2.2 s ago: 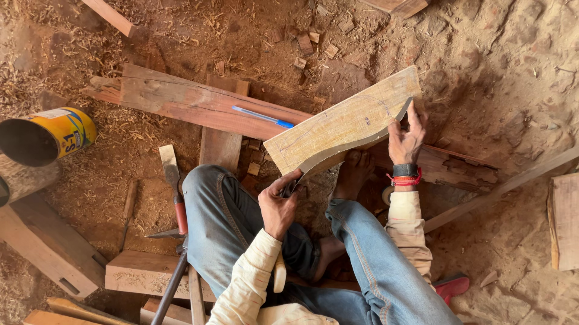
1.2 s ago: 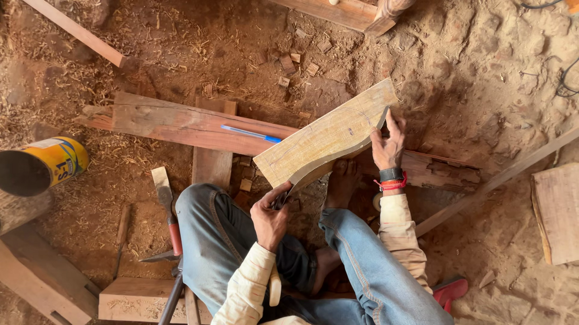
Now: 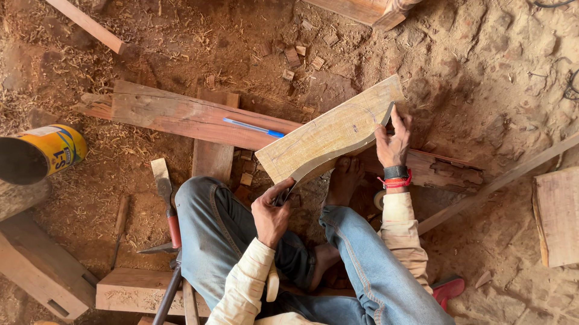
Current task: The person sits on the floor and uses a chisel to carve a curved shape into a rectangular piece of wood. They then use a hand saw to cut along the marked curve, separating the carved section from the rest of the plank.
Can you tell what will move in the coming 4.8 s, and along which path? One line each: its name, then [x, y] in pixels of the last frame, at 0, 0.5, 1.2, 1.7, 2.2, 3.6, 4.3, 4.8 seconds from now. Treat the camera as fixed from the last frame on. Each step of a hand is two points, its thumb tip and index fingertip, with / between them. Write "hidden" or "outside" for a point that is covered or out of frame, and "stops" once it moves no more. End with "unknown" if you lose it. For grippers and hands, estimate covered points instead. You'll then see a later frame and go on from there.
right hand: [378, 125]/[394, 101] [381, 128]/[396, 105] [383, 126]/[397, 105] [386, 127]/[401, 104] [388, 130]/[402, 106] stops

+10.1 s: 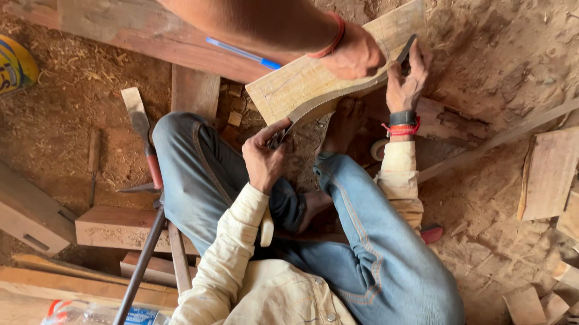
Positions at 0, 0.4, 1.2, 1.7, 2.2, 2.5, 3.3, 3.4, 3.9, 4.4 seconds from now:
hand saw with pale wooden handle: [318, 100] [313, 94] [334, 115] [316, 107] [298, 64] [297, 64] [300, 58] [299, 60] [304, 67] [297, 59]
left hand: [286, 137]/[286, 121] [284, 131]/[283, 114] [295, 156]/[305, 140] [273, 150]/[282, 131] [262, 113]/[263, 84] [263, 115]/[268, 88] [239, 99]/[266, 69] [238, 95]/[263, 72] [262, 86]/[275, 81] [248, 61]/[265, 54]
right hand: [394, 58]/[417, 28] [391, 47]/[414, 17] [412, 52]/[461, 31] [375, 94]/[394, 71] [371, 31]/[375, 24] [372, 28]/[375, 22] [372, 31]/[375, 23] [371, 30]/[374, 24] [374, 30]/[374, 20] [353, 37]/[373, 20]

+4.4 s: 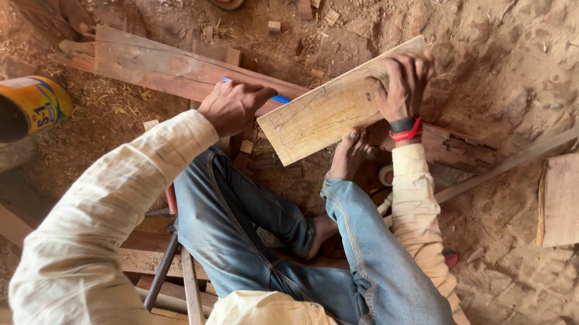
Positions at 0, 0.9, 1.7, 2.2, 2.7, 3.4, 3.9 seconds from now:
hand saw with pale wooden handle: [309, 94] [299, 99] stops
left hand: [263, 97]/[279, 90] [261, 122]/[261, 120] [262, 122]/[260, 119] [262, 119]/[261, 114] [261, 116]/[259, 115] [264, 115]/[261, 113] [262, 121]/[259, 121]

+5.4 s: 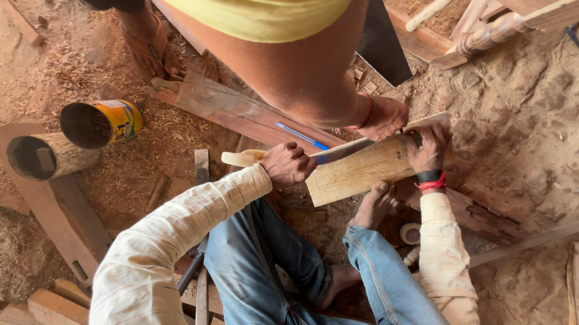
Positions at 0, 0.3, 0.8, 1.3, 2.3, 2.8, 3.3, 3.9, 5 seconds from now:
left hand: [307, 166]/[306, 162] [305, 165]/[305, 161] [306, 166]/[304, 161] [308, 155]/[298, 155] [303, 162]/[305, 155] [302, 157]/[297, 156] [303, 158]/[297, 158] [305, 156]/[297, 157] [305, 153]/[301, 155]

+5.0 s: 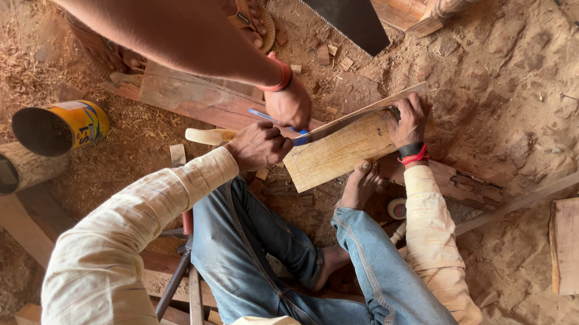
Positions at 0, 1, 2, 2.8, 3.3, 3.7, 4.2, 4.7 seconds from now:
hand saw with pale wooden handle: [317, 134] [299, 195] [137, 174] [156, 162] [151, 157] [143, 191] [233, 177] [279, 198]
pale yellow rectangular wooden board: [356, 138] [356, 138] [355, 137] [356, 140] [505, 79] [493, 112] [474, 125] [483, 141]
left hand: [284, 141]/[280, 143] [254, 219]/[257, 208] [134, 223]/[131, 223] [174, 212]/[140, 206] [191, 227]/[142, 212] [160, 224]/[141, 228] [197, 240]/[185, 226] [245, 245]/[238, 225]
right hand: [382, 108]/[392, 103] [458, 139]/[487, 131] [426, 116]/[435, 109] [325, 143]/[336, 121] [521, 87]/[525, 86] [527, 124]/[521, 114] [511, 127]/[501, 114] [479, 150]/[491, 133]

